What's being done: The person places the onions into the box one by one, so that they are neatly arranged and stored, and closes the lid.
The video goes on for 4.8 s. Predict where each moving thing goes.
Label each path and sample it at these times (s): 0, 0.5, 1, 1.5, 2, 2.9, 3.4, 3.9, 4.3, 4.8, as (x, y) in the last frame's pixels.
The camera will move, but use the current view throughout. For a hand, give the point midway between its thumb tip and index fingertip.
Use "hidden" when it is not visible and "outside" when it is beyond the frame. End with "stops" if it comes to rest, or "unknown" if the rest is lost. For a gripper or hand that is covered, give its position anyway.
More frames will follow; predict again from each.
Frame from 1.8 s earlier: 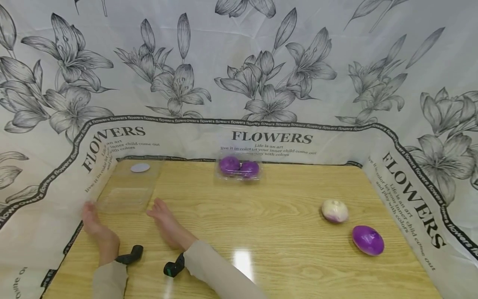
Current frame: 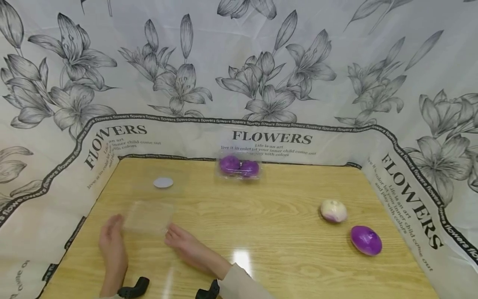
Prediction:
clear plastic clamshell box: (153, 204) (181, 214) (206, 224) (227, 230) (240, 225) stops
left hand: (126, 215) (156, 223) (188, 239) (212, 245) (226, 240) (221, 231) (224, 233) stops
right hand: (176, 231) (208, 243) (245, 252) (272, 254) (285, 246) (297, 223) (343, 194) (338, 201) stops

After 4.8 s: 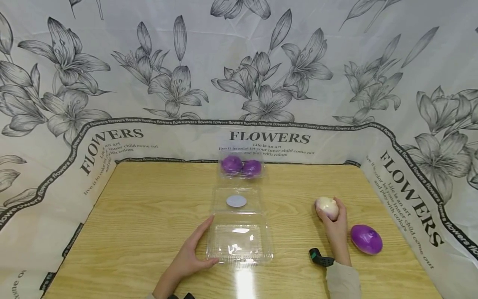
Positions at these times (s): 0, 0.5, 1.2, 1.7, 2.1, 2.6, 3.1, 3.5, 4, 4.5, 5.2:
white onion: (327, 208) (323, 205) (302, 193) (273, 193) (250, 200) (228, 224) (225, 230) stops
right hand: (334, 201) (331, 198) (308, 188) (279, 190) (255, 199) (233, 224) (230, 231) (230, 232) (233, 227) (258, 210) (360, 203)

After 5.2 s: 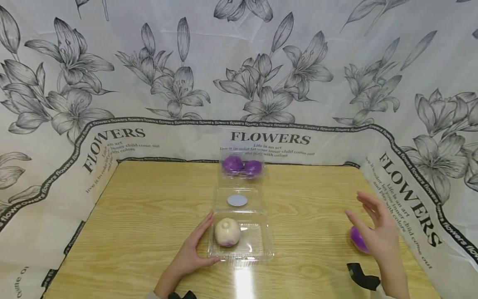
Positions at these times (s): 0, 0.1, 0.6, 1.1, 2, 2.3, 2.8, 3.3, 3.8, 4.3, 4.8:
purple onion: (363, 239) (363, 239) (363, 239) (365, 238) (350, 225) (341, 223) (322, 220) (297, 219) (271, 226) (255, 236) (253, 240)
right hand: (359, 203) (370, 206) (377, 228) (370, 232) (353, 221) (345, 220) (325, 219) (301, 220) (275, 226) (258, 237) (255, 238)

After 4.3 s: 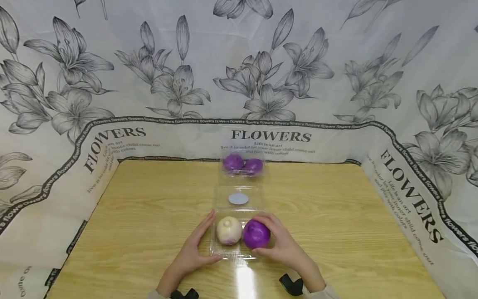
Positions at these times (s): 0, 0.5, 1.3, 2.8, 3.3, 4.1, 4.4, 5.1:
purple onion: (256, 234) (254, 238) (255, 239) (255, 244) (254, 247) (255, 244) stops
right hand: (259, 235) (257, 236) (275, 201) (271, 202) (270, 204) (272, 200) (276, 195) (284, 214)

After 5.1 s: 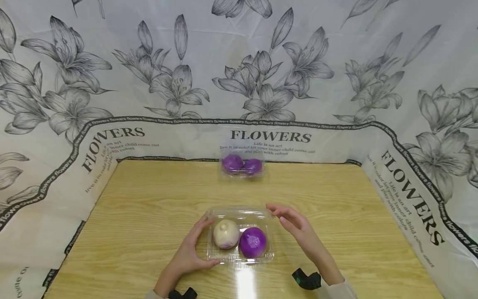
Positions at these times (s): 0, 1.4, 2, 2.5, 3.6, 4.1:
clear plastic clamshell box: (240, 235) (239, 237) (239, 235) (240, 228) (242, 202) (243, 202)
white onion: (226, 234) (226, 234) (224, 231) (225, 225) (230, 200) (231, 200)
purple onion: (252, 242) (252, 242) (252, 238) (252, 231) (253, 206) (254, 206)
left hand: (225, 239) (218, 248) (224, 257) (224, 248) (229, 219) (226, 218)
right hand: (283, 216) (276, 242) (273, 254) (272, 247) (273, 220) (274, 218)

